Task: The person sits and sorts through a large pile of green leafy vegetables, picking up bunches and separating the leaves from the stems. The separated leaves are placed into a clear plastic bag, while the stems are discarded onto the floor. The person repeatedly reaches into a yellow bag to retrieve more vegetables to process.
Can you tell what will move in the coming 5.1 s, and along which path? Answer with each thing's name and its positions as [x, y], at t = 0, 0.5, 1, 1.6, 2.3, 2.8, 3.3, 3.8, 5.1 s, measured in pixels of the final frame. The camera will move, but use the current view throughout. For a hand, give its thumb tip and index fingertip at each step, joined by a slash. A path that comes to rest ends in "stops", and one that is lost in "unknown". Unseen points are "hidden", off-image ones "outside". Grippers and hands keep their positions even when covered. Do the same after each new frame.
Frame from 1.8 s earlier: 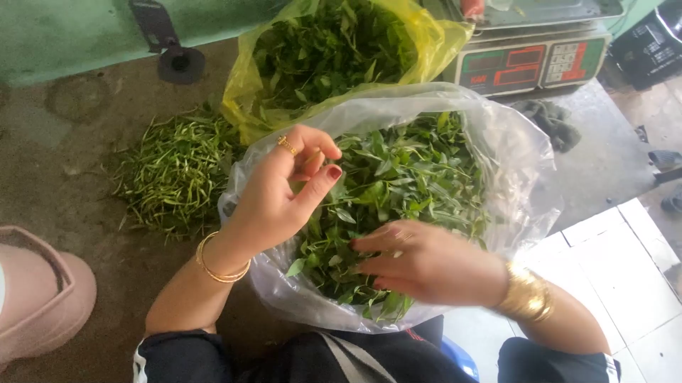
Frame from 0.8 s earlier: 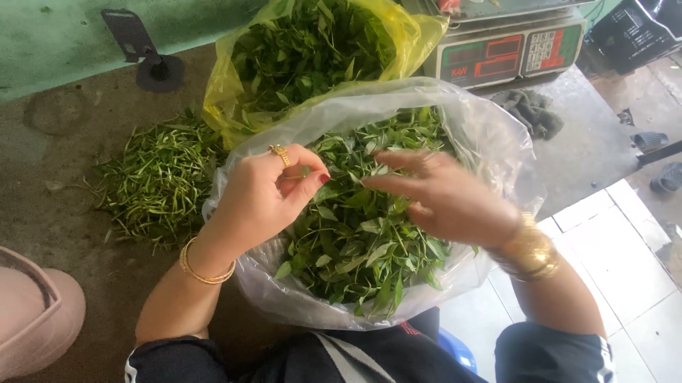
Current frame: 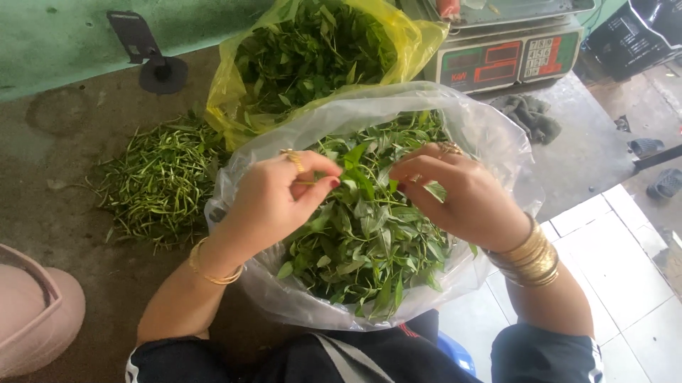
leafy green sprig: [364, 177] [357, 173] [352, 178] [336, 177] hidden hidden hidden hidden hidden
left hand: [333, 184]/[338, 176] [337, 186]/[345, 189] [323, 178]/[329, 185] [320, 183]/[319, 178] [230, 137]/[243, 143] [326, 180]/[328, 156] [298, 157]/[302, 157] [321, 183]/[319, 187] [297, 171]/[305, 178]
right hand: [404, 185]/[390, 176] [365, 182]/[352, 180] [391, 171]/[372, 163] [356, 161]/[340, 159] [401, 166]/[405, 171] [382, 176]/[379, 176] [400, 181]/[395, 175] [349, 178]/[352, 181] [353, 190]/[344, 175]

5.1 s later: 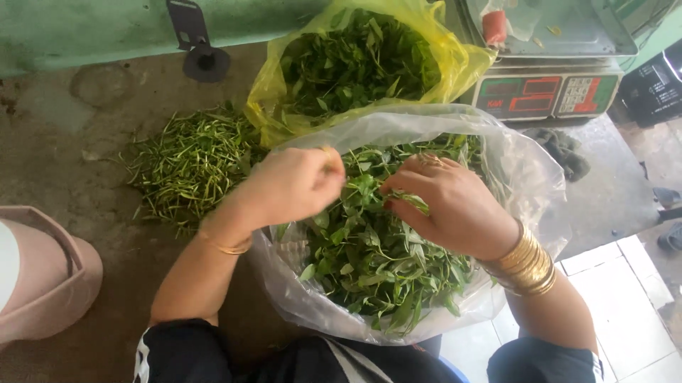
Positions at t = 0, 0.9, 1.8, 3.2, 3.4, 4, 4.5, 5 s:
clear plastic bag of leaves: [405, 223] [405, 223] [405, 223] [383, 215] [380, 216] [396, 219] stops
handful of leafy greens: hidden hidden hidden outside [386, 22] [479, 147] [434, 179] [399, 186]
left hand: [339, 178]/[343, 185] [286, 143]/[286, 143] [305, 175]/[314, 170] outside [389, 31]/[398, 29] [484, 161]/[484, 167] [443, 199]/[444, 144] [378, 157]/[377, 159]
right hand: [392, 204]/[384, 188] [425, 180]/[413, 179] [522, 217]/[537, 197] [559, 229]/[532, 220] [554, 226]/[532, 218] [486, 213]/[500, 176] [454, 188]/[450, 178] [494, 195]/[483, 199]

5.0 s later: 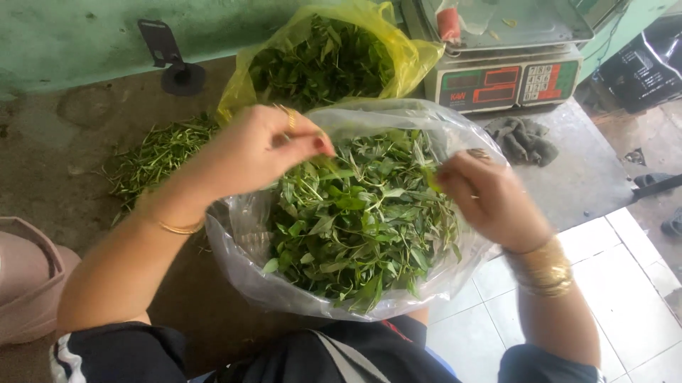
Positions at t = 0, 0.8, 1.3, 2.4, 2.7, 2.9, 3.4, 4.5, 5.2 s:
handful of leafy greens: [346, 176] [369, 191] hidden hidden hidden hidden hidden hidden hidden
leafy green sprig: hidden hidden hidden [345, 182] [342, 184] [337, 167] [334, 170] [366, 163] [344, 155]
left hand: [322, 149]/[325, 153] [363, 184]/[370, 166] [259, 162]/[286, 166] [310, 194]/[319, 169] [317, 186]/[323, 190] [301, 169]/[309, 172] [308, 179]/[317, 185] [280, 159]/[290, 178] [316, 195]/[320, 193]
right hand: [445, 180]/[436, 185] [400, 169]/[383, 175] [313, 274]/[305, 252] [376, 189]/[371, 184] [375, 180]/[357, 177] [370, 196]/[359, 164] [377, 147]/[371, 148] [366, 148]/[357, 150] [372, 129]/[360, 128]

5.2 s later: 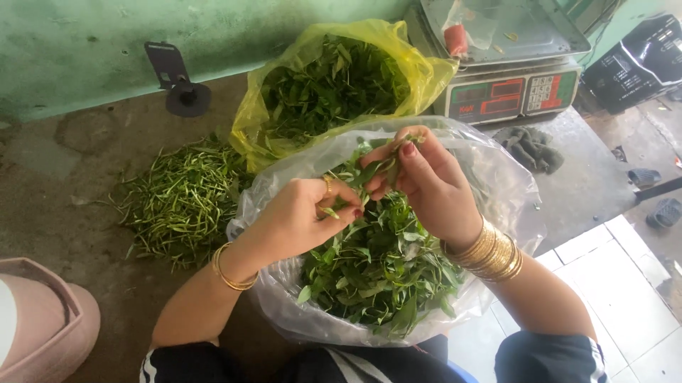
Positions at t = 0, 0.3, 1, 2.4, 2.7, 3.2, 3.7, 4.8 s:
clear plastic bag of leaves: [388, 232] [388, 232] [388, 232] [388, 232] [388, 232] [388, 232] [388, 232] [362, 225]
leafy green sprig: [379, 172] [358, 185] [364, 196] hidden hidden hidden hidden hidden
left hand: [350, 213]/[354, 211] [357, 209]/[359, 213] [355, 199]/[357, 202] [236, 164]/[231, 165] [337, 189]/[335, 187] [337, 191]/[332, 195] [233, 164]/[214, 162] [296, 185]/[294, 170]
right hand: [410, 146]/[395, 145] [356, 210]/[348, 193] [380, 182]/[373, 174] [355, 217]/[354, 218] [370, 237]/[361, 229] [348, 192]/[342, 186] [365, 184]/[366, 180] [343, 68]/[347, 65]

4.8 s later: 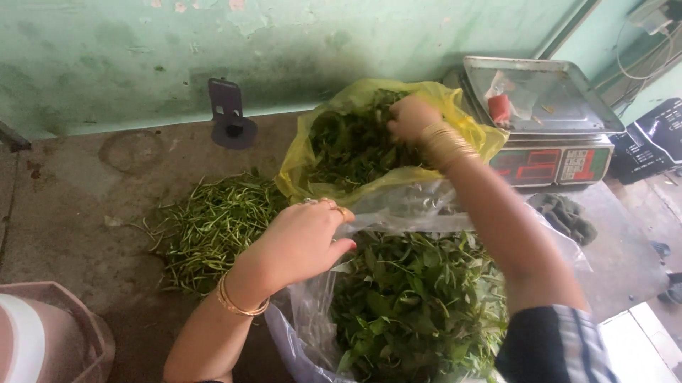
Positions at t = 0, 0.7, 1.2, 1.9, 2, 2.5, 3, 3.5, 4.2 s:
clear plastic bag of leaves: [416, 293] [423, 304] [422, 301] [422, 305] [425, 304] [424, 293] [447, 310] stops
bunch of leafy greens: hidden hidden hidden [404, 139] [404, 143] [434, 131] [425, 275] [458, 289] [457, 283]
left hand: [353, 243]/[347, 224] [357, 250]/[351, 234] [358, 258]/[354, 240] [360, 256]/[355, 241] [358, 257]/[355, 241] [341, 211]/[347, 221] [450, 316]/[453, 254] [401, 279]/[404, 277] [421, 273]/[426, 262]
right hand: [391, 124]/[394, 121] [395, 155]/[399, 154] [422, 155]/[418, 144] [419, 172]/[413, 166] [415, 158]/[415, 158] [472, 113]/[466, 133] [447, 267]/[426, 258] [490, 278]/[473, 272] [483, 264]/[471, 246]

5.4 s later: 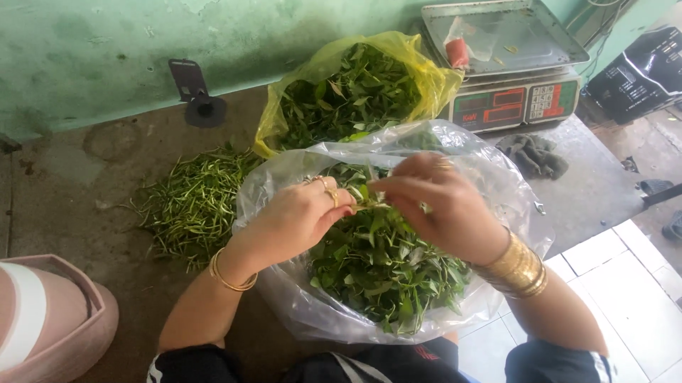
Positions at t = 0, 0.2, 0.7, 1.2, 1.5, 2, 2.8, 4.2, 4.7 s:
bunch of leafy greens: [371, 209] [364, 214] [364, 207] [381, 204] [367, 206] [394, 189] [389, 208] [382, 185] hidden
left hand: [351, 208]/[349, 209] [351, 213]/[342, 212] [347, 199]/[342, 201] [352, 196]/[348, 201] [353, 200]/[348, 203] [368, 204]/[364, 211] [363, 211]/[370, 222] [327, 194]/[333, 200] [244, 191]/[241, 182]
right hand: [391, 194]/[374, 188] [367, 205]/[361, 199] [374, 202]/[369, 197] [411, 169]/[402, 166] [376, 200]/[367, 198] [405, 159]/[400, 158] [418, 178]/[411, 175] [396, 175]/[395, 184] [394, 174]/[382, 172]

